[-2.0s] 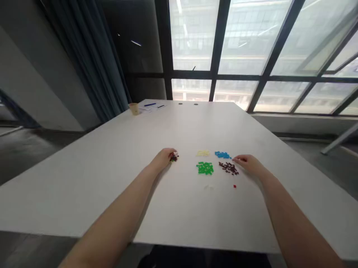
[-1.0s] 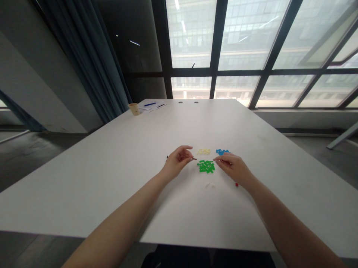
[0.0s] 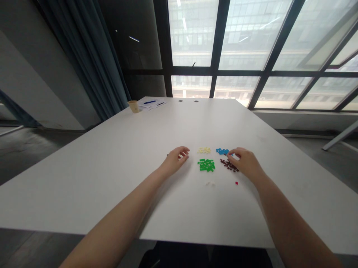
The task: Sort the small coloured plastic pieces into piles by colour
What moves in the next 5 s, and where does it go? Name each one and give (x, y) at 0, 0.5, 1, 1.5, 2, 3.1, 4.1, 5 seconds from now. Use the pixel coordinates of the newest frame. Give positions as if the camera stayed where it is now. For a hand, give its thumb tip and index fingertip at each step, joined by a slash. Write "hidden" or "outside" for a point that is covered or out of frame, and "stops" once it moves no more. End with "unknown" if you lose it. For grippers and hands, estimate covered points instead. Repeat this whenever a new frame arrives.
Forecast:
small brown plastic piece: (228, 156) (240, 166) hidden hidden hidden hidden hidden hidden
small pale yellow plastic piece: hidden hidden hidden hidden (198, 163) (208, 155) (201, 149) hidden
left hand: (188, 156)/(189, 153) (176, 152)/(176, 152) (181, 155)/(183, 155) (181, 153)/(185, 153) (198, 166)/(199, 163) (181, 148)/(181, 145) (176, 152)/(179, 151) (188, 155)/(189, 155)
right hand: (229, 157)/(227, 157) (240, 166)/(242, 168) (237, 158)/(240, 163) (236, 156)/(238, 161) (225, 159)/(224, 162) (208, 156)/(208, 156) (205, 150)/(202, 150) (224, 152)/(220, 152)

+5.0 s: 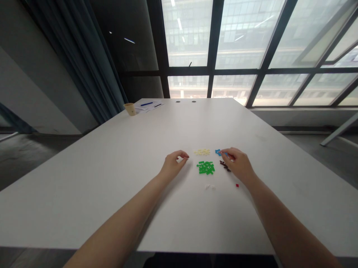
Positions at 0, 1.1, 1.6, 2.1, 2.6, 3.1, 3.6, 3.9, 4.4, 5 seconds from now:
small brown plastic piece: (188, 157) (211, 162) (226, 168) hidden hidden hidden hidden hidden hidden hidden
small white plastic piece: hidden hidden hidden hidden hidden (190, 161) (195, 165) (192, 162) (193, 165) (198, 171)
left hand: (186, 158)/(188, 158) (195, 165)/(195, 157) (189, 161)/(190, 154) (169, 151)/(172, 150) (177, 157)/(178, 159) (191, 162)/(189, 163) (195, 162)/(193, 165) (191, 162)/(189, 158) (191, 164)/(190, 164) (200, 174)/(199, 169)
right hand: (223, 154)/(219, 154) (214, 164)/(212, 165) (228, 169)/(227, 170) (229, 161)/(228, 163) (227, 161)/(227, 164) (224, 160)/(223, 163) (218, 163)/(216, 166) (218, 163)/(217, 166) (217, 162)/(214, 163) (201, 174)/(199, 174)

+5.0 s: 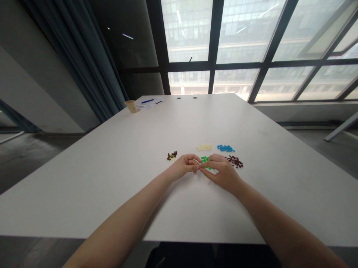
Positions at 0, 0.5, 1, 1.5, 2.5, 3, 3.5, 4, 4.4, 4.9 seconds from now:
small white plastic piece: (199, 166) (212, 183) (212, 182) (213, 182) (213, 182) (213, 182) (213, 182) (213, 182) hidden hidden
small pale yellow plastic piece: hidden hidden hidden hidden (191, 154) (223, 208) (223, 208) (222, 189) (200, 160) (198, 158)
left hand: (201, 169)/(201, 164) (196, 157)/(194, 157) (180, 145)/(182, 147) (178, 153)/(178, 151) (192, 155)/(190, 151) (189, 157)/(192, 157) (189, 157)/(192, 157) (192, 157)/(194, 158) (197, 161)/(197, 157) (198, 158)/(198, 157)
right hand: (202, 169)/(200, 169) (215, 183)/(213, 185) (218, 180)/(213, 182) (218, 164)/(218, 168) (215, 164)/(214, 166) (214, 175)/(212, 176) (235, 221)/(227, 213) (222, 188)/(222, 190) (200, 157)/(201, 159) (205, 154)/(204, 156)

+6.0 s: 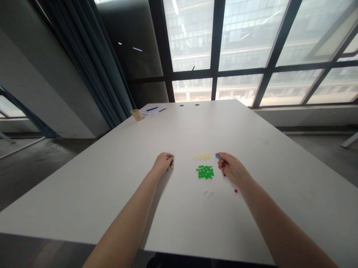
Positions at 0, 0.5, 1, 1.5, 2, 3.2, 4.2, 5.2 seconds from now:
small blue plastic piece: hidden hidden hidden (203, 161) (206, 162) (234, 156) (233, 157) hidden
left hand: (172, 158)/(174, 158) (170, 160)/(172, 161) (178, 157)/(180, 159) (205, 164)/(203, 161) (207, 166)/(207, 163) (168, 167)/(172, 163) (174, 161)/(175, 161) (203, 166)/(205, 163)
right hand: (219, 155)/(218, 155) (231, 149)/(230, 149) (230, 149)/(230, 149) (211, 161)/(209, 160) (207, 164)/(204, 163) (238, 158)/(233, 156) (242, 160)/(235, 156) (224, 157)/(220, 154)

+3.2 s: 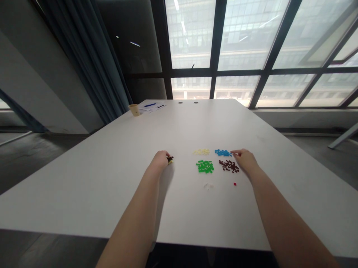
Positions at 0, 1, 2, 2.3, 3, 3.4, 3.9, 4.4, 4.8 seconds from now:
small brown plastic piece: hidden hidden (205, 158) (206, 160) (221, 165) hidden hidden hidden hidden
left hand: (167, 162)/(170, 158) (173, 156)/(174, 156) (203, 159)/(205, 157) (204, 161)/(206, 156) (194, 154)/(195, 150) (178, 148)/(181, 144) (171, 159)/(172, 158) (171, 156)/(171, 157) (174, 157)/(176, 159)
right hand: (235, 154)/(231, 152) (240, 156)/(233, 153) (224, 151)/(219, 149) (215, 157)/(211, 153) (223, 166)/(220, 165) (227, 160)/(221, 160) (228, 157)/(223, 157) (227, 157)/(223, 157) (225, 157)/(223, 158)

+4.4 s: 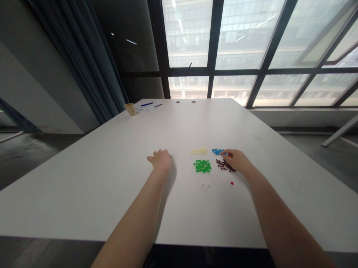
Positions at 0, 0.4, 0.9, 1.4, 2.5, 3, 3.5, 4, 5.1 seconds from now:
small brown plastic piece: hidden hidden (193, 149) (196, 154) (213, 159) (227, 172) hidden hidden hidden
small brown plastic piece: hidden hidden hidden hidden hidden hidden hidden (170, 158) (195, 151)
left hand: (168, 156)/(169, 157) (172, 157)/(174, 159) (192, 151)/(191, 148) (196, 154)/(193, 149) (201, 158)/(198, 152) (199, 157)/(198, 153) (166, 149)/(169, 147) (171, 158)/(170, 157) (194, 152)/(196, 151)
right hand: (225, 157)/(220, 157) (223, 157)/(220, 157) (223, 156)/(220, 157) (222, 155)/(218, 155) (215, 161)/(212, 160) (230, 174)/(228, 172) (230, 172)/(230, 171) (224, 164)/(227, 165) (212, 157)/(210, 156)

